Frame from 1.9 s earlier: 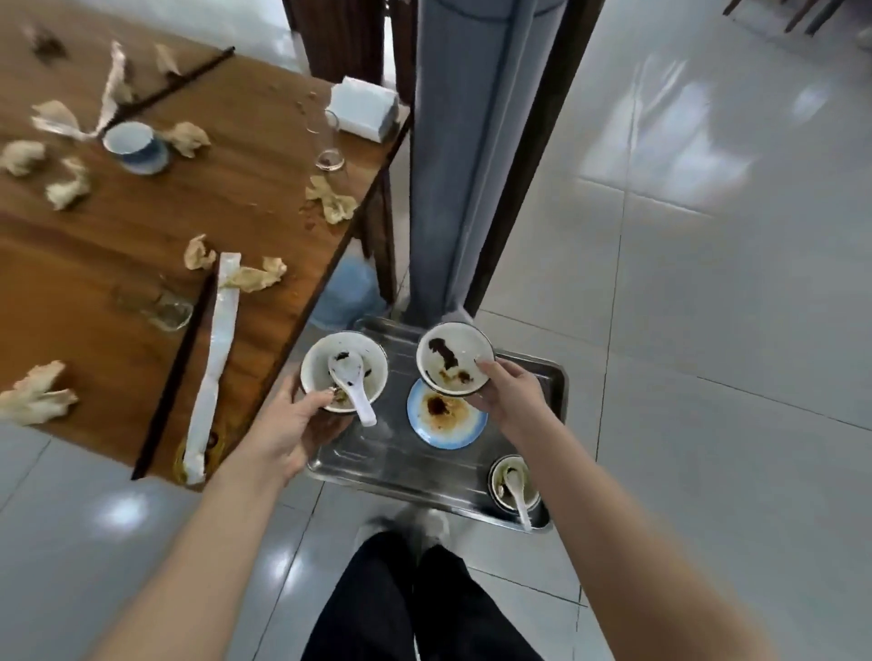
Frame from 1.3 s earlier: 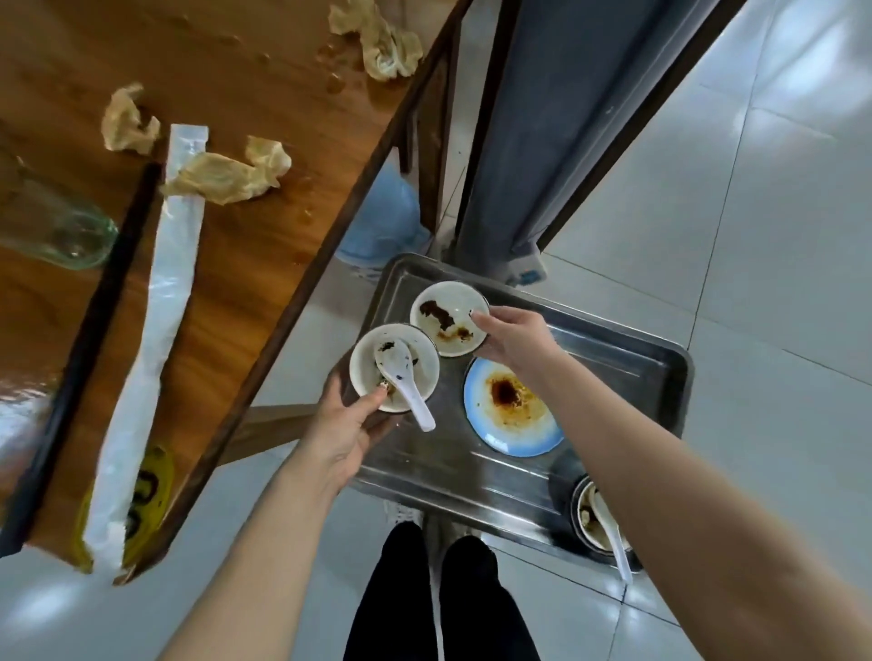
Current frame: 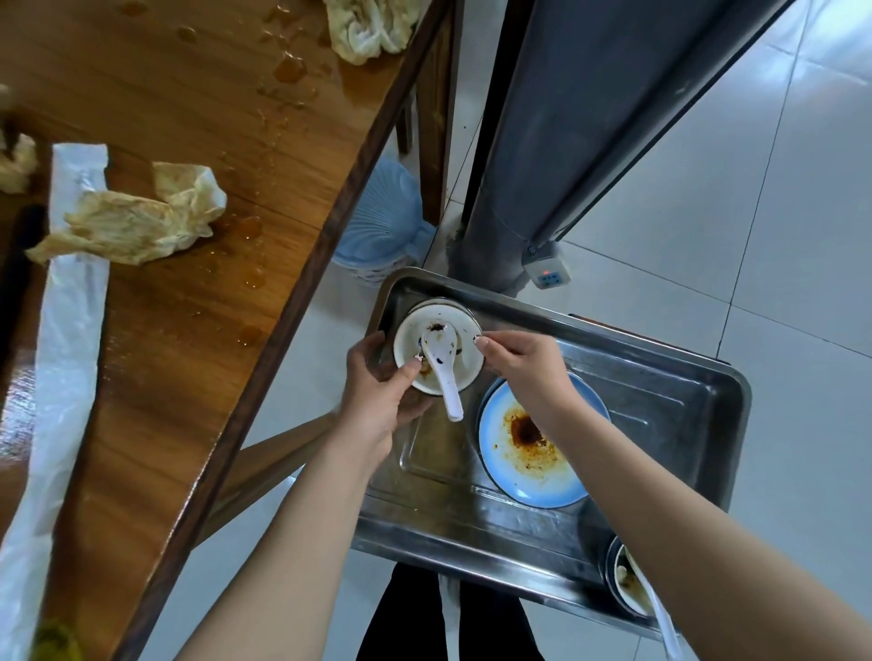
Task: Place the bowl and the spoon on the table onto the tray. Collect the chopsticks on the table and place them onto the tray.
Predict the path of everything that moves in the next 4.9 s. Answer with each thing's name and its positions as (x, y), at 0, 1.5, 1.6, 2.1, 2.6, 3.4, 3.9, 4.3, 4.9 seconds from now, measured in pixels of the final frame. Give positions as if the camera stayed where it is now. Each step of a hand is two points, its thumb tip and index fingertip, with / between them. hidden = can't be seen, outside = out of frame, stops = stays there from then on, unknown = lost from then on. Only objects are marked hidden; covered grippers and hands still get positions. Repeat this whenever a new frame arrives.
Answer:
left hand: (418, 358)/(393, 334) (405, 322)/(403, 327) (415, 319)/(420, 323) unknown
right hand: (479, 336)/(474, 331) (496, 328)/(497, 330) (514, 322)/(518, 320) (809, 490)/(744, 369) unknown

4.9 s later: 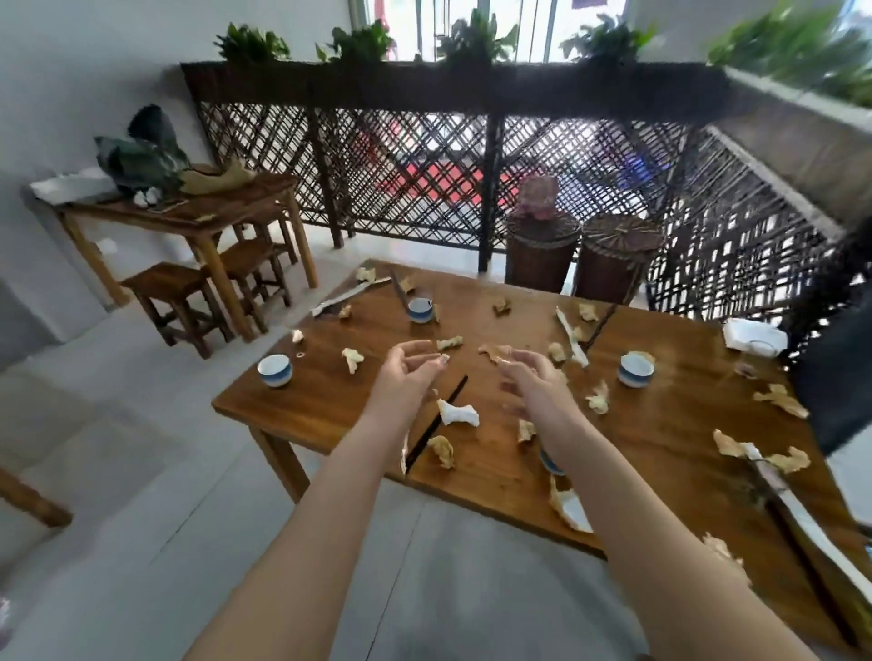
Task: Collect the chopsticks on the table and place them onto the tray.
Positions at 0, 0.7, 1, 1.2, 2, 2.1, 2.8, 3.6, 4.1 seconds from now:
pair of black chopsticks: (804, 552) (804, 552) (804, 552) (804, 552) (796, 558) (796, 560) (794, 560) (812, 579) (836, 557)
left hand: (442, 354)/(436, 342) (613, 391)/(602, 383) (737, 431)/(725, 424) (790, 485)/(773, 477) (803, 564)/(802, 564) (798, 565)/(800, 566) (773, 571)/(773, 570) (794, 549)/(778, 554) (853, 525)/(856, 536)
right hand: (498, 357)/(508, 351) (663, 409)/(675, 410) (793, 459)/(797, 462) (833, 512)/(832, 515) (832, 611)/(842, 615) (831, 616)/(841, 620) (832, 618)/(836, 618) (822, 606)/(827, 618) (860, 597)/(849, 597)

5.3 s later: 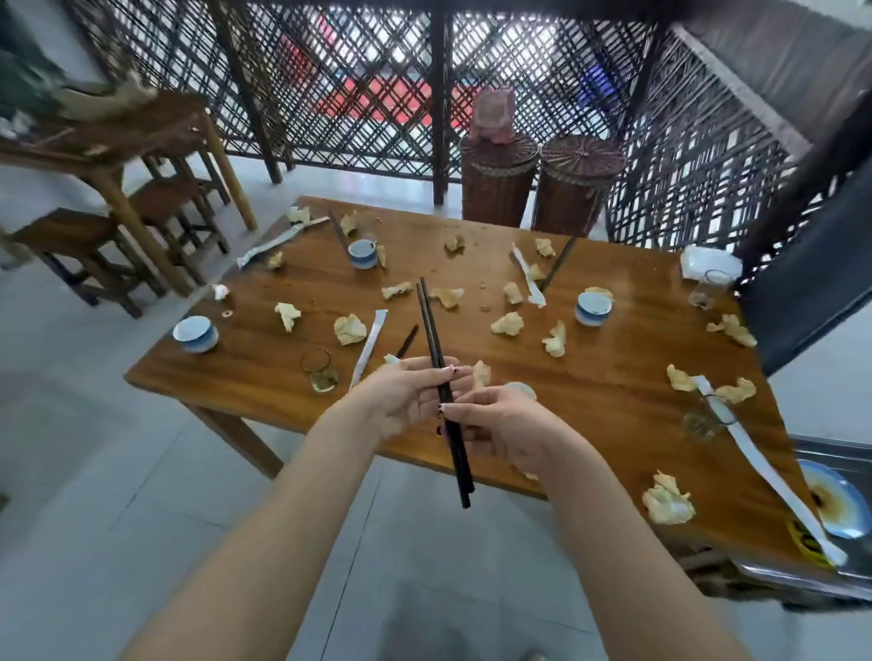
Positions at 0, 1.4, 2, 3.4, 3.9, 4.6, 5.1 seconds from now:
pair of black chopsticks: (446, 393) (313, 282) (308, 297) (311, 325) (312, 326) (306, 329) (304, 334)
pair of black chopsticks: (407, 342) (407, 342) (407, 342) (395, 376) (391, 375) stops
left hand: (455, 373)/(464, 368) (322, 268)/(336, 272) (313, 285)/(330, 292) (320, 314)/(332, 319) (320, 315)/(332, 321) (314, 318)/(326, 323) (312, 325)/(321, 327)
right hand: (439, 410)/(440, 413) (296, 289)/(303, 297) (319, 313)/(325, 317) (361, 403)/(372, 410) stops

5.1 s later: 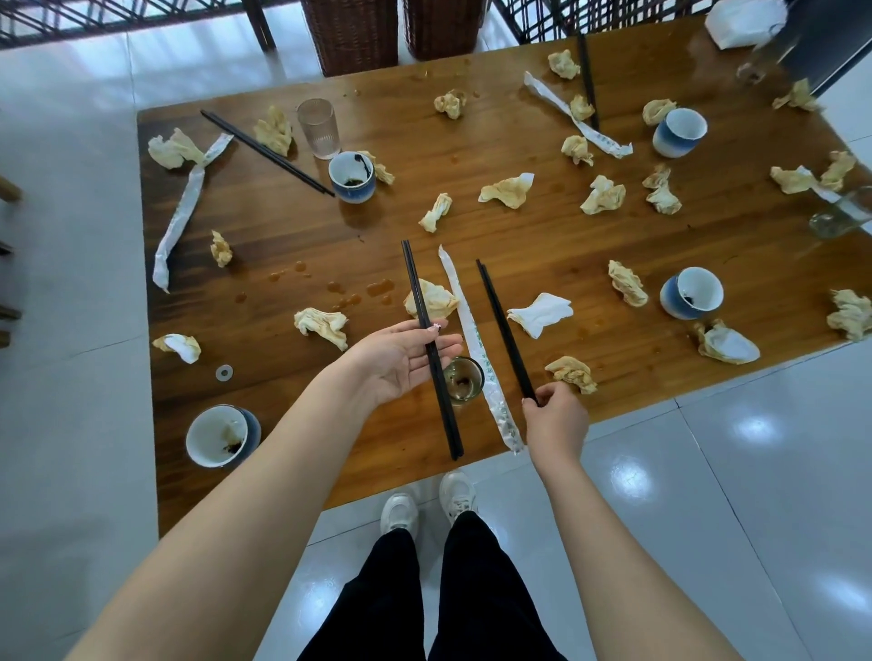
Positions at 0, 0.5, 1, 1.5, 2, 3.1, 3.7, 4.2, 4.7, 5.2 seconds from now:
pair of black chopsticks: (432, 350) (455, 344) (459, 339) (465, 334) (448, 327) (218, 406) outside outside outside outside
pair of black chopsticks: (507, 334) (516, 348) (515, 339) (514, 297) (460, 325) (242, 389) outside outside outside outside
left hand: (439, 332)/(448, 328) (460, 327)/(473, 323) (465, 321)/(476, 318) (471, 319)/(482, 315) (454, 313)/(464, 303) (224, 382)/(247, 360) outside outside outside outside
right hand: (529, 395)/(536, 391) (523, 392)/(533, 390) (525, 385)/(526, 375) (525, 360)/(524, 344) (475, 380)/(473, 365) (225, 452)/(237, 450) outside outside outside outside

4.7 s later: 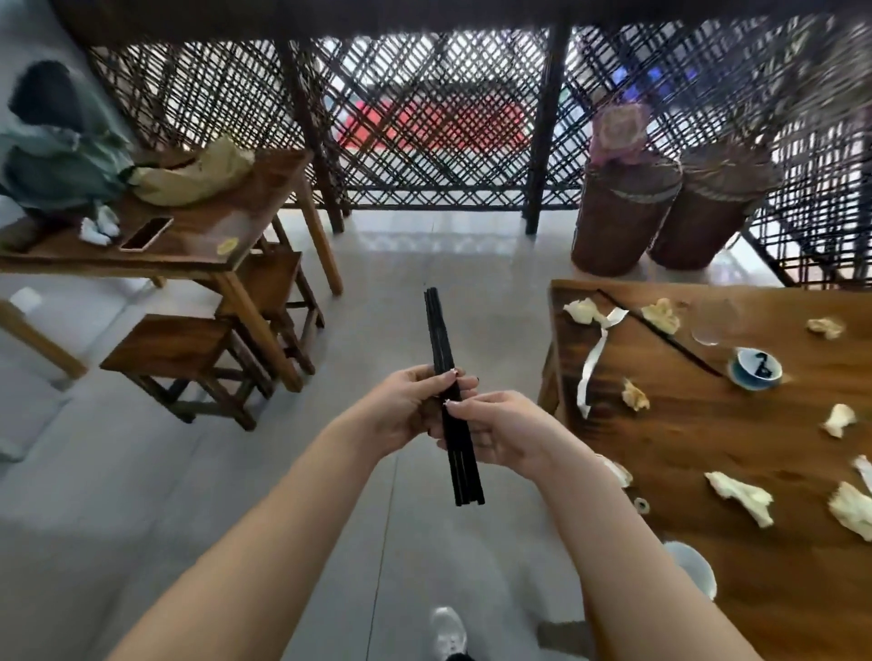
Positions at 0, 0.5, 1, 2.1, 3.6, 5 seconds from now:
pair of black chopsticks: (447, 397) (471, 291) (465, 219) (577, 148) (683, 200) (676, 266)
pair of black chopsticks: (456, 397) (479, 292) (470, 221) (580, 149) (680, 202) (672, 267)
left hand: (456, 375)/(466, 377) (479, 279)/(489, 281) (475, 214)/(482, 218) (588, 147)/(589, 150) (686, 211)/(677, 210) (673, 267)/(671, 272)
right hand: (446, 408)/(439, 415) (465, 296)/(460, 303) (457, 219)/(454, 227) (569, 145)/(568, 151) (675, 192)/(676, 195) (611, 299)/(604, 313)

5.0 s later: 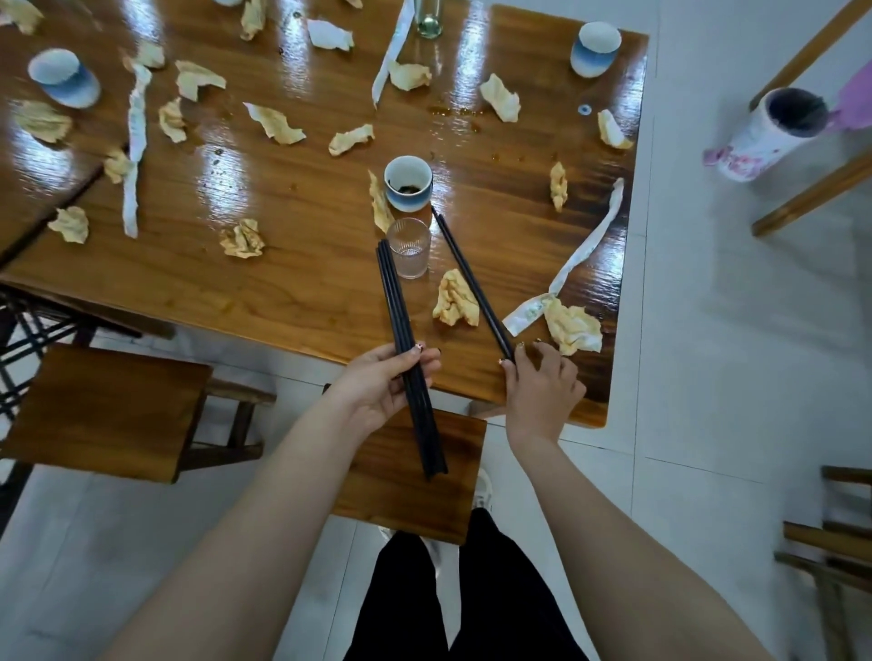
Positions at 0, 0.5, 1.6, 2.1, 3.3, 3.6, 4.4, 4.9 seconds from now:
pair of black chopsticks: (409, 360) (409, 362) (421, 302) (431, 288) (382, 297) (252, 352) outside outside
pair of black chopsticks: (417, 360) (417, 362) (431, 302) (440, 288) (388, 295) (259, 349) outside outside
pair of black chopsticks: (473, 284) (473, 304) (491, 251) (429, 293) (395, 284) (293, 316) outside outside
left hand: (421, 353)/(427, 346) (423, 354)/(429, 348) (436, 297)/(444, 283) (438, 266)/(451, 264) (395, 276)/(411, 277) (273, 319)/(284, 318) outside outside
right hand: (510, 362)/(521, 349) (512, 358)/(522, 351) (509, 326)/(499, 330) (470, 358)/(460, 368) (385, 374)/(402, 387) (262, 441)/(290, 431) outside outside

